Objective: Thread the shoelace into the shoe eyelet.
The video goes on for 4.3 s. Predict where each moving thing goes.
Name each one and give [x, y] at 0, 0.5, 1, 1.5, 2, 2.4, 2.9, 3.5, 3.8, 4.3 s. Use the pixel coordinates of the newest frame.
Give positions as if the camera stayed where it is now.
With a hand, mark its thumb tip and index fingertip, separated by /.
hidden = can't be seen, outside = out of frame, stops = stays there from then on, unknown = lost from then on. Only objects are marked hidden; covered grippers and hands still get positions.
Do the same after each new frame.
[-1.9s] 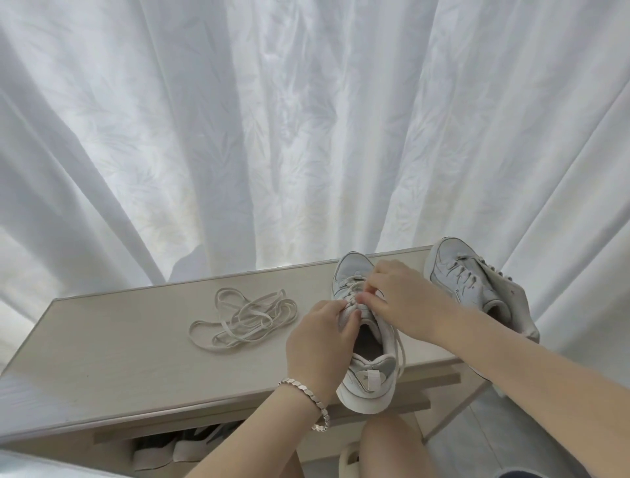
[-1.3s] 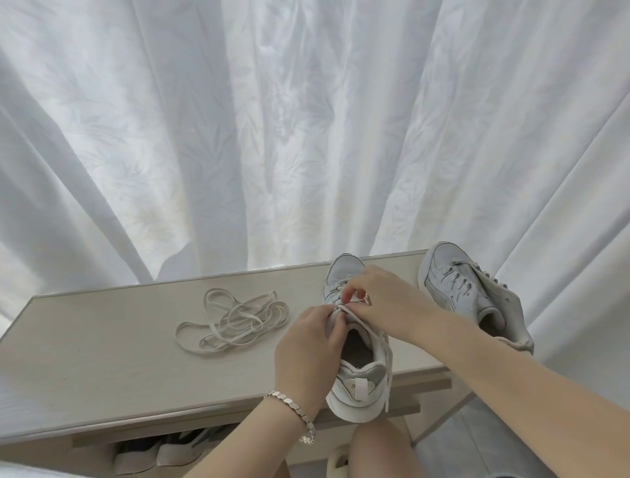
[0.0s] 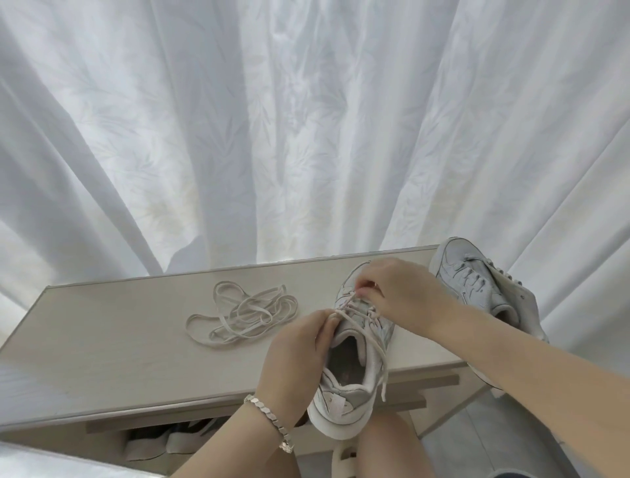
white shoelace: [361, 313] [358, 322] [362, 300] [366, 300] [361, 302] [372, 303] [361, 295] [353, 295] [374, 304] [368, 297]
left hand: [336, 315]/[345, 313] [337, 310]/[345, 309] [335, 320]/[340, 321] [338, 319]/[345, 312] [343, 314]/[342, 306] [366, 298]/[366, 298] [343, 282]/[347, 287] [316, 269]/[317, 271] [378, 306]/[377, 302] [363, 283]/[352, 285]
right hand: [354, 280]/[352, 284] [337, 298]/[331, 301] [393, 258]/[376, 250] [378, 274]/[386, 283] [347, 336]/[376, 327] [365, 337]/[378, 324] [368, 327]/[371, 318] [373, 327]/[373, 315] stops

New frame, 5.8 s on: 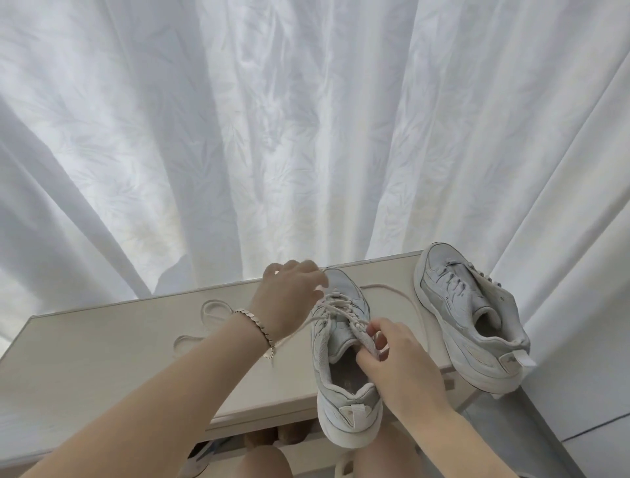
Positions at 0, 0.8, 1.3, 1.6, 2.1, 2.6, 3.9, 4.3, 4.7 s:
white and grey sneaker: [345, 353] [347, 352] [341, 353] [343, 356] [346, 373] [345, 374] [357, 383] [356, 375] [354, 375]
white shoelace: [337, 307] [341, 307] [341, 308] [341, 308] [335, 331] [343, 324] [349, 332] [366, 321] [359, 335]
left hand: [325, 284]/[330, 282] [305, 273]/[299, 281] [327, 306]/[327, 291] [319, 311]/[318, 297] [339, 330]/[339, 324] [339, 325]/[339, 322] [355, 328]/[345, 331] [345, 323]/[339, 330] [346, 324]/[338, 332]
right hand: [355, 340]/[357, 326] [357, 340]/[362, 332] [345, 328]/[361, 330] [366, 325]/[368, 335] [330, 325]/[333, 327] [356, 310]/[352, 300] [332, 312]/[342, 316] [415, 265]/[418, 285] [336, 326]/[333, 330]

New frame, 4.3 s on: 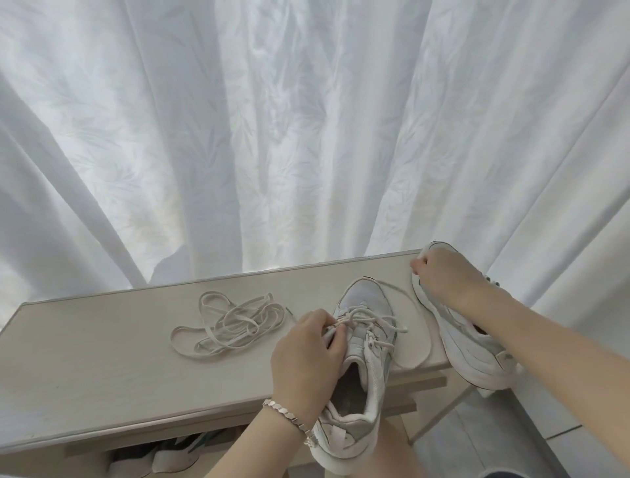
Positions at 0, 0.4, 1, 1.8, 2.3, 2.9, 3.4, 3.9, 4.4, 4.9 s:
white shoelace: [365, 316] [359, 329] [360, 332] [367, 312] [366, 317] [363, 318] [359, 319] stops
left hand: [346, 317]/[339, 324] [347, 318]/[338, 327] [349, 321]/[343, 324] [351, 318]/[343, 324] [350, 321]/[344, 323] [341, 319]/[335, 323] [340, 312]/[349, 306] [341, 319]/[352, 320] [337, 318]/[347, 317] [339, 316]/[346, 317]
right hand: [416, 262]/[418, 283] [337, 320]/[333, 324] [342, 331]/[347, 326] [384, 266]/[378, 255] [354, 293]/[351, 298] [369, 298]/[370, 300] [361, 337]/[370, 324] [369, 339]/[368, 331] [367, 327]/[368, 331] [365, 330]/[364, 297]

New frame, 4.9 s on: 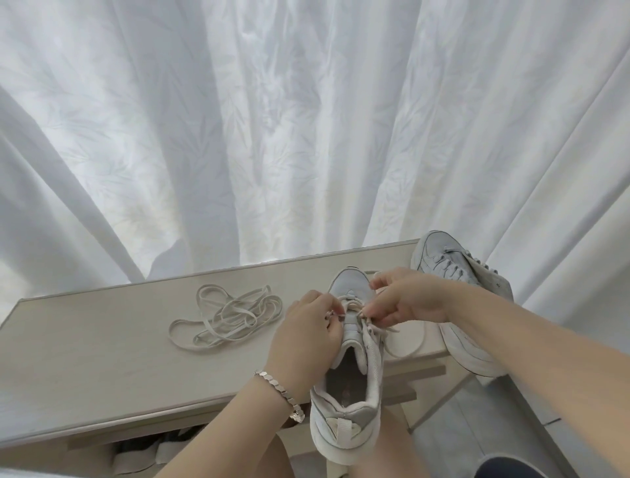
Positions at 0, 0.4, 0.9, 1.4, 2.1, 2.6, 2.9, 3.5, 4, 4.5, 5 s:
white and grey sneaker: [349, 359] [342, 355] [337, 351] [336, 349] [336, 348] [336, 348] [336, 346] stops
white shoelace: [358, 312] [356, 312] [359, 316] [361, 310] [350, 308] [356, 304] [353, 306] [349, 308] [351, 298] [350, 300] [357, 301]
left hand: [337, 306]/[344, 307] [366, 316]/[341, 322] [358, 334]/[338, 339] [355, 331]/[334, 338] [355, 327]/[333, 336] [355, 329]/[332, 336] [355, 328]/[334, 335] [355, 326]/[332, 334] stops
right hand: [363, 319]/[362, 287] [351, 317]/[354, 303] [353, 301]/[357, 298] [360, 278]/[379, 292] [357, 296]/[365, 311] [335, 309]/[354, 335] [353, 305]/[368, 325] [347, 304]/[359, 322] [338, 291]/[359, 327] [351, 306]/[353, 317] [373, 278]/[366, 298]

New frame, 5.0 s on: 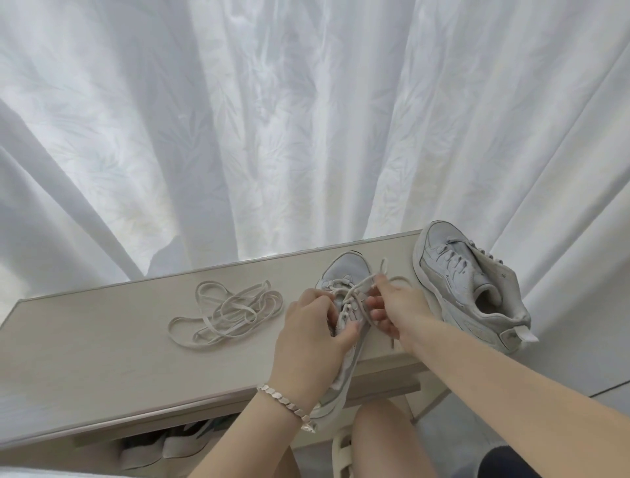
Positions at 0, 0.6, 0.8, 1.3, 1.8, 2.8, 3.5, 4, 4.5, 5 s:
white shoelace: [358, 295] [344, 287] [339, 286] [352, 288] [375, 286] [352, 289] [372, 296] [356, 288] [341, 281] [321, 290]
left hand: [357, 317]/[335, 327] [309, 290]/[319, 288] [315, 287]/[331, 285] [318, 288]/[329, 286] [324, 285]/[332, 284] [325, 289]/[340, 289] [326, 286]/[339, 286] [339, 287]/[336, 287] [335, 272]/[306, 284] [272, 259]/[230, 301]
right hand: [375, 271]/[367, 292] [360, 303]/[350, 275] [362, 295]/[338, 276] [355, 304]/[383, 301] [454, 223]/[452, 285] [349, 293]/[355, 300] [399, 254]/[418, 264] [336, 316]/[354, 288] [359, 300]/[366, 295] [359, 301]/[366, 297]

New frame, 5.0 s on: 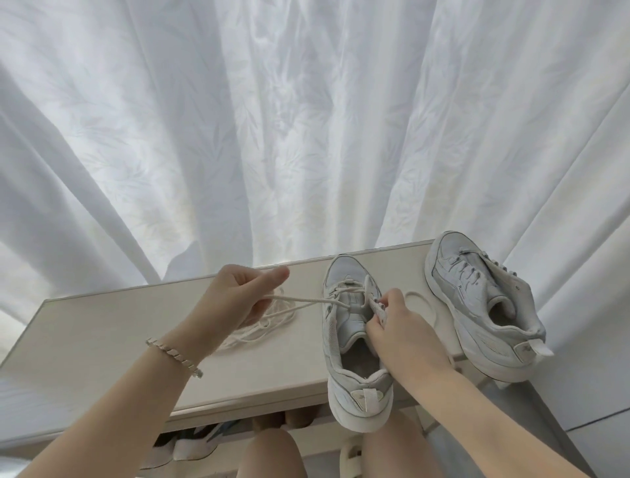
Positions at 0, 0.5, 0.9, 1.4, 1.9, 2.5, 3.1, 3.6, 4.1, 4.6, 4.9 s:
white and grey sneaker: [354, 340] [356, 341] [357, 341] [356, 341] [355, 345] [354, 351] [358, 353] stops
white shoelace: [337, 299] [349, 291] [361, 290] [328, 306] [354, 293] [345, 300] [349, 298] [364, 296] [357, 298] [385, 297] [389, 314]
left hand: [290, 267]/[249, 307] [344, 283]/[348, 276] [339, 288]/[347, 286] [278, 277]/[272, 281] [345, 297]/[327, 279] [343, 298]/[346, 295] [345, 295]/[343, 295] [345, 296]/[344, 302] stops
right hand: [372, 310]/[379, 306] [371, 311]/[377, 305] [370, 313]/[377, 304] [372, 311]/[379, 304] [370, 317]/[378, 308] [342, 291]/[346, 291] [351, 283]/[331, 281] [381, 266]/[384, 266] [345, 294]/[340, 290] [416, 240]/[416, 245] [347, 290]/[341, 285]

